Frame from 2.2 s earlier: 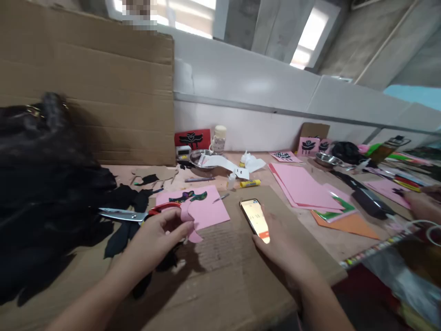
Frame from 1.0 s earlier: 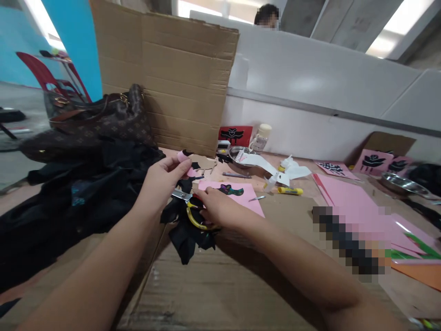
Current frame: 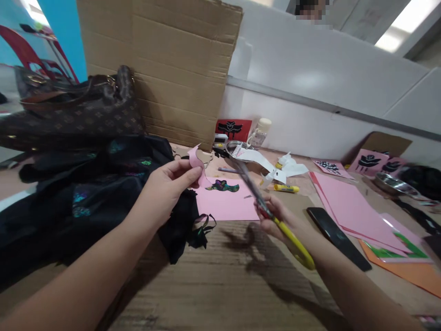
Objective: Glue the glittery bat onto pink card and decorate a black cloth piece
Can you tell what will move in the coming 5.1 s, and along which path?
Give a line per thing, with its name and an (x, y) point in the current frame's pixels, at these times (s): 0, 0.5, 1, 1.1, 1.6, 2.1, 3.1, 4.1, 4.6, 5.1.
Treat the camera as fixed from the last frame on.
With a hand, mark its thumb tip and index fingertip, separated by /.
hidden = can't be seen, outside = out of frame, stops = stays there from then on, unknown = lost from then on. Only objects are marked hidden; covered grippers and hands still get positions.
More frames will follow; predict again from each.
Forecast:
scissors with red and yellow handles: (265, 207) (263, 207) (261, 214) (256, 215) (247, 227) (247, 229) (241, 228) stops
glittery black bat cutout with pink backing: (197, 165) (233, 209) (226, 192) (219, 179) (216, 174) (223, 181) (222, 180) (222, 179) (219, 175) (220, 175)
left hand: (206, 168)/(203, 169) (239, 214)/(233, 215) (236, 200)/(230, 198) (230, 191)/(226, 185) (223, 189)/(224, 172) (227, 197)/(225, 171) (224, 195)/(224, 169) (220, 197)/(222, 170) stops
right hand: (252, 224)/(250, 207) (237, 225)/(244, 210) (251, 230)/(242, 216) (251, 234)/(239, 221) (243, 259)/(229, 233) (245, 259)/(231, 233) (235, 253)/(229, 234) (235, 252)/(229, 235) (236, 256)/(229, 233) (238, 259)/(227, 230)

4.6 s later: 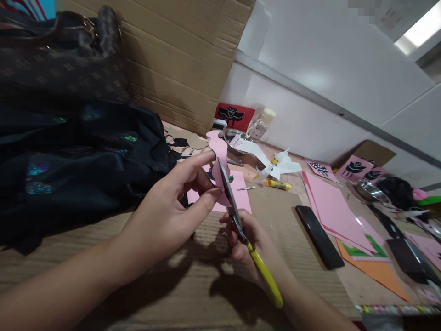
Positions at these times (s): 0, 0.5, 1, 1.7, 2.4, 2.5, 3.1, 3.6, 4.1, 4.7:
glittery black bat cutout with pink backing: (219, 163) (220, 163) (220, 166) (218, 167) (212, 160) (212, 160) (212, 162) (209, 165) stops
left hand: (216, 191)/(219, 153) (218, 190)/(221, 154) (214, 191)/(219, 156) (212, 191)/(218, 160) (216, 192)/(217, 164) (215, 193)/(218, 165) (214, 196)/(217, 171) (214, 196)/(215, 170) (215, 198)/(210, 171) (216, 199)/(211, 173)

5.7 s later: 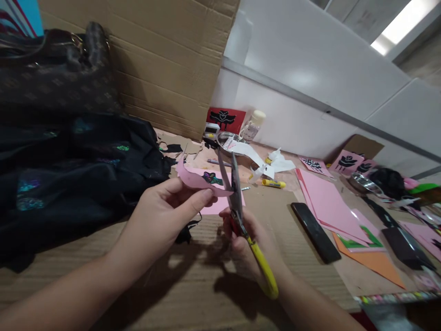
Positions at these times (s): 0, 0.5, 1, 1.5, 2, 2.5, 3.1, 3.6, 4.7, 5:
scissors with red and yellow handles: (240, 223) (233, 230) (232, 233) (231, 233) (231, 234) (231, 233) (231, 233) (236, 228) (231, 234) (231, 233)
left hand: (217, 188)/(215, 192) (219, 192)/(215, 179) (210, 195)/(215, 188) (207, 197)/(213, 195) (205, 196)/(215, 194) (204, 198)/(212, 198) (207, 199)/(214, 194) (215, 192)/(215, 188) (216, 188)/(203, 188) (217, 193)/(212, 188)
right hand: (227, 243)/(220, 218) (224, 259)/(214, 226) (222, 261)/(214, 226) (220, 263)/(213, 227) (220, 263)/(212, 228) (220, 260)/(212, 232) (217, 262)/(212, 232) (226, 251)/(216, 224) (215, 258)/(211, 231) (220, 257)/(213, 232)

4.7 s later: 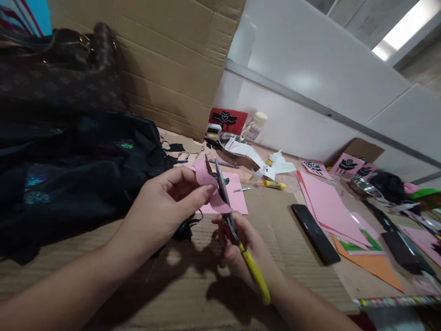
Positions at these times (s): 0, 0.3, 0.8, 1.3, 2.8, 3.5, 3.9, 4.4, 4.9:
scissors with red and yellow handles: (232, 232) (232, 231) (232, 231) (231, 231) (230, 229) (247, 223) (261, 209) (279, 213) (286, 222)
glittery black bat cutout with pink backing: (207, 180) (208, 182) (204, 181) (203, 180) (207, 182) (205, 178) (216, 216) (160, 207) (202, 193)
left hand: (220, 186)/(206, 186) (220, 191)/(215, 185) (221, 190)/(211, 187) (222, 191)/(213, 189) (218, 188)/(211, 191) (217, 180)/(214, 191) (227, 224)/(216, 232) (168, 213)/(157, 220) (212, 202)/(197, 202)
right hand: (217, 254)/(213, 229) (222, 253)/(214, 230) (222, 256)/(214, 231) (218, 256)/(213, 229) (224, 254)/(213, 224) (227, 227)/(226, 212) (253, 215)/(251, 201) (279, 221)/(273, 208) (221, 250)/(215, 211)

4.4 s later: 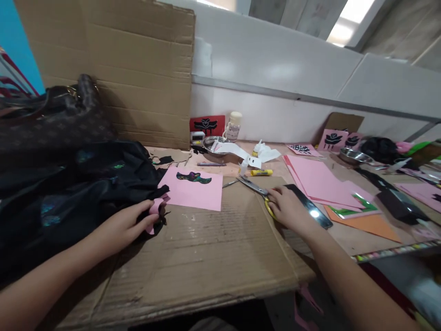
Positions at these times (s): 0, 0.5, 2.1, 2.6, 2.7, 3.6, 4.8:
glittery black bat cutout with pink backing: (156, 211) (188, 190) (219, 228) (211, 228) stops
yellow glue stick: (260, 173) (260, 173) (261, 171) (255, 177) (240, 184) (236, 199) (209, 231)
yellow glue stick cap: (269, 173) (269, 173) hidden (259, 167) (240, 180) (236, 215) (195, 233)
left hand: (162, 214)/(155, 222) (195, 195)/(185, 198) (204, 220)/(204, 210) (201, 212)/(201, 216) (200, 214)/(197, 220) (202, 206)/(187, 225) (196, 233)/(195, 228)
right hand: (268, 202)/(262, 193) (215, 236)/(207, 205) (260, 173)/(260, 170) (241, 173)/(245, 179) (229, 188)/(235, 189) (226, 185)/(231, 196) (209, 244)/(207, 220)

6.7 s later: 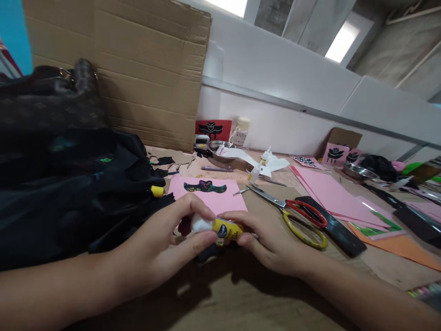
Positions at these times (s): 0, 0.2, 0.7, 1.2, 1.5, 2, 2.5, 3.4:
glittery black bat cutout with pink backing: (209, 252) (209, 252) (209, 252) (209, 252) (209, 252) (230, 243) (223, 223) (228, 238)
yellow glue stick: (219, 228) (215, 220) (219, 224) (221, 234) (240, 211) (272, 214) (260, 217) (251, 199)
left hand: (215, 226)/(206, 222) (212, 212)/(204, 210) (213, 225)/(202, 218) (214, 243)/(207, 237) (212, 278)/(217, 227) (208, 237)/(207, 245) (227, 223)/(210, 227) (213, 236)/(212, 222)
right hand: (230, 240)/(217, 221) (226, 246)/(227, 212) (237, 232)/(217, 208) (230, 246)/(213, 224) (240, 227)/(234, 214) (236, 218)/(245, 226) (229, 221)/(226, 225) (236, 213)/(240, 209)

